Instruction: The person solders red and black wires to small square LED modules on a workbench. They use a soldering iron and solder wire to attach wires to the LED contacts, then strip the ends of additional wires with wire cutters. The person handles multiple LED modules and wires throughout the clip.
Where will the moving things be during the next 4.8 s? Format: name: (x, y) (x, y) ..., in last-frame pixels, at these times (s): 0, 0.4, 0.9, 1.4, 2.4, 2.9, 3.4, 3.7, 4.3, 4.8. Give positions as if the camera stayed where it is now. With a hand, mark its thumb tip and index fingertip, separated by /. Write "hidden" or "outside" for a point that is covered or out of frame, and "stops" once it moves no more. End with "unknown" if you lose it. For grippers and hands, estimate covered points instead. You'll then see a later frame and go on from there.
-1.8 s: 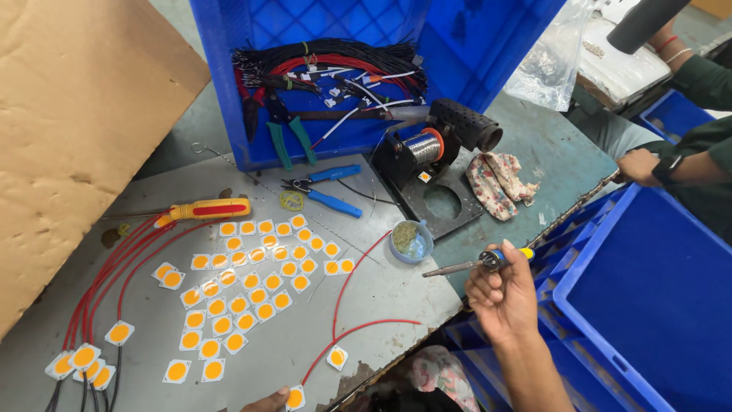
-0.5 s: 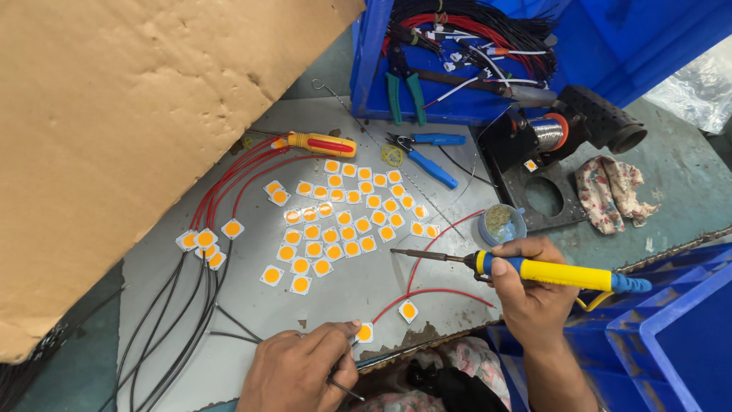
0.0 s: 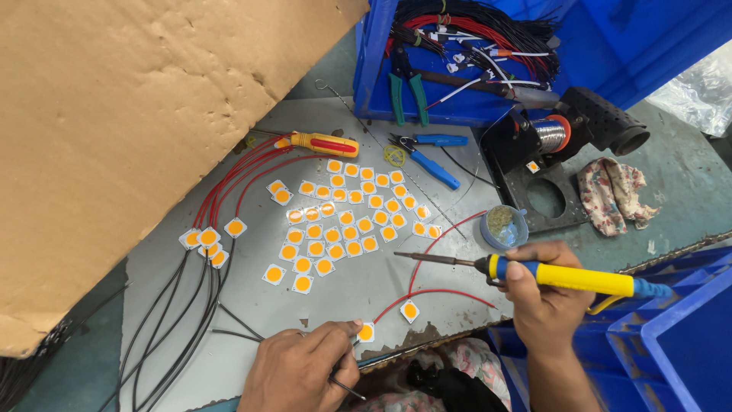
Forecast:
yellow and blue soldering iron: (511, 269) (533, 303) (507, 332) (496, 330) (492, 352) (506, 355) (493, 353) (504, 350) (545, 308) (454, 285)
square LED module with red wire: (365, 332) (368, 333) (370, 328) (372, 328) (373, 327) (374, 326) (373, 326) (373, 326) (373, 327) (365, 281)
short black wire: (256, 334) (258, 335) (262, 333) (263, 332) (266, 332) (270, 327) stops
left hand: (344, 355)/(346, 340) (349, 355)/(351, 343) (352, 360)/(339, 357) (356, 360)/(344, 352) (361, 360)/(353, 344) (358, 365)/(354, 344) (360, 370)/(355, 343) (359, 369)/(352, 345) (357, 367)/(354, 344) (344, 340)/(342, 317)
right hand: (514, 263)/(519, 255) (540, 297)/(540, 289) (506, 329)/(510, 321) (494, 329)/(498, 319) (487, 355)/(491, 335) (499, 358)/(504, 337) (486, 359)/(491, 337) (499, 355)/(504, 333) (554, 337)/(556, 290) (435, 313)/(441, 293)

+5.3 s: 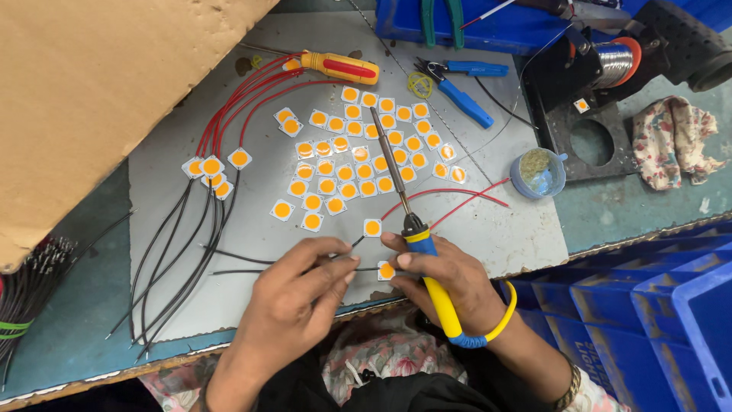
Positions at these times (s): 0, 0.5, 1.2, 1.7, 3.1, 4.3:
yellow and blue soldering iron: (422, 246) (420, 244) (567, 282) (523, 298) (579, 235) (532, 205)
left hand: (347, 279)/(353, 263) (372, 300)/(358, 296) (369, 293)/(359, 285) (369, 297)/(360, 285) (364, 295)/(360, 287) (361, 294)/(356, 288)
right hand: (394, 282)/(406, 257) (391, 277)/(403, 252) (583, 289)/(578, 266) (521, 301)/(518, 287) (600, 233)/(594, 223) (534, 201)/(529, 192)

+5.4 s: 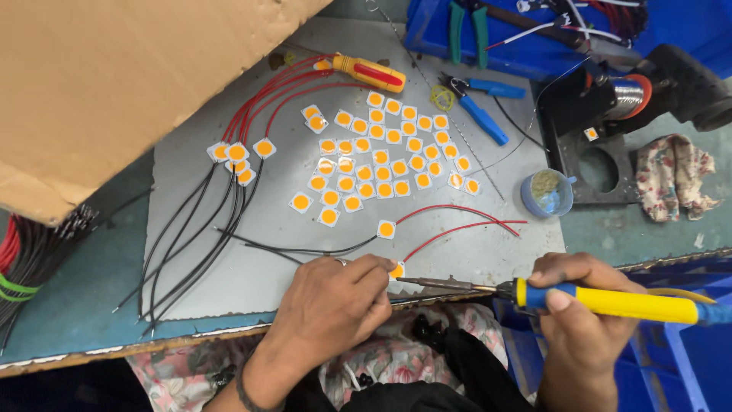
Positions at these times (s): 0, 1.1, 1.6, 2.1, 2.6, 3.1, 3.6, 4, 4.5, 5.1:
yellow and blue soldering iron: (546, 295) (532, 293) (542, 292) (530, 294) (541, 295) (530, 294) (576, 297) (535, 375) (513, 368) (555, 334)
left hand: (384, 295)/(377, 284) (385, 294)/(379, 283) (385, 293)/(378, 283) (387, 295)/(379, 284) (387, 292)/(380, 284) (389, 291)/(380, 282) (387, 292)/(376, 288) (372, 295)/(364, 294) (367, 295)/(358, 296) (383, 297)/(374, 291)
right hand: (555, 297)/(544, 285) (533, 298)/(525, 283) (547, 298)/(536, 282) (532, 301)/(522, 287) (545, 301)/(534, 286) (531, 298)/(523, 284) (594, 306)/(575, 289) (525, 374)/(539, 352) (492, 375)/(509, 361) (563, 343)/(553, 324)

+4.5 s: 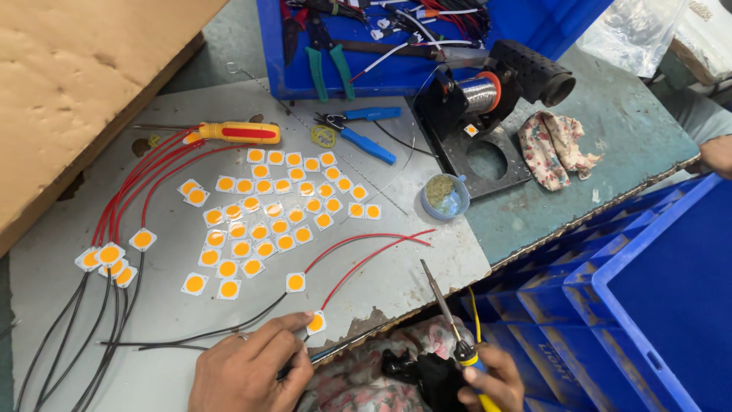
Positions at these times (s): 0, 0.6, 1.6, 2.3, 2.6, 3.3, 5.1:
yellow and blue soldering iron: (474, 371) (478, 333) (454, 322) (445, 322) (443, 326) (566, 269) hidden
bunch of wired LED modules: (111, 257) (111, 257) (111, 257) (111, 257) (111, 257) (111, 257) (133, 253)
left hand: (298, 350)/(287, 355) (307, 350)/(293, 348) (307, 344)/(294, 337) (306, 342)/(296, 332) (307, 344)/(299, 332) (303, 345)/(291, 339) (160, 291)/(53, 292)
right hand: (457, 385)/(467, 365) (484, 341)/(477, 321) (459, 323)/(455, 307) (445, 324)/(444, 310) (445, 326)/(443, 306) (582, 272)/(568, 266) unknown

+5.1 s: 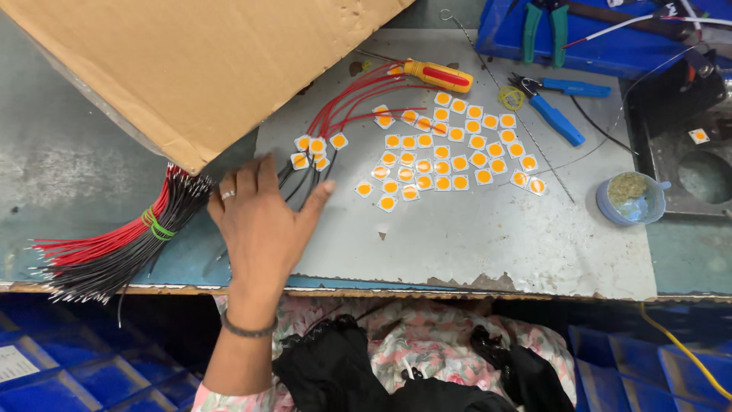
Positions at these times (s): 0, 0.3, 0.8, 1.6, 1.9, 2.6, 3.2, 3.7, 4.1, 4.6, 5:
yellow and blue soldering iron: hidden hidden (690, 364) outside outside outside outside hidden hidden hidden hidden
bunch of wired LED modules: (316, 151) (302, 153) (519, 154) outside outside outside outside hidden hidden hidden hidden
banded bundle of red and black wires: (156, 227) (156, 227) (156, 227) (156, 227) (156, 227) (156, 227) (156, 227) (156, 227) (156, 227) (151, 250) (361, 318)
left hand: (324, 186)/(268, 158) (283, 201)/(267, 198) unknown

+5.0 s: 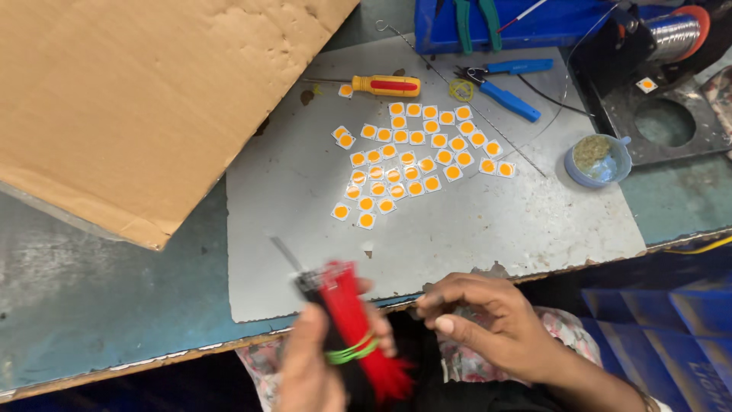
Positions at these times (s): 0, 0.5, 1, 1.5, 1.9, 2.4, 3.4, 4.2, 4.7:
banded bundle of red and black wires: (349, 341) (334, 325) (329, 336) (328, 335) (326, 340) (340, 339) (407, 303) (408, 302) (403, 298)
small square LED module: (345, 90) (344, 93) (340, 118) hidden hidden hidden hidden hidden hidden
pile of loose LED modules: (409, 156) (409, 156) (395, 165) (426, 159) (441, 154) (444, 165) (453, 167) stops
left hand: (312, 320)/(355, 297) (323, 309)/(336, 282) (327, 320)/(339, 293) (328, 322)/(338, 293) (327, 323)/(337, 298) (340, 310)/(353, 289) (388, 275)/(408, 236) (420, 287)/(414, 261) (409, 279)/(410, 261)
right hand: (452, 318)/(434, 302) (390, 136)/(352, 89) (341, 146)/(316, 132) (337, 277)/(307, 218) (393, 277)/(363, 211) (436, 268)/(409, 213) (417, 270)/(405, 267) (418, 268)/(415, 270) (421, 261)/(414, 262)

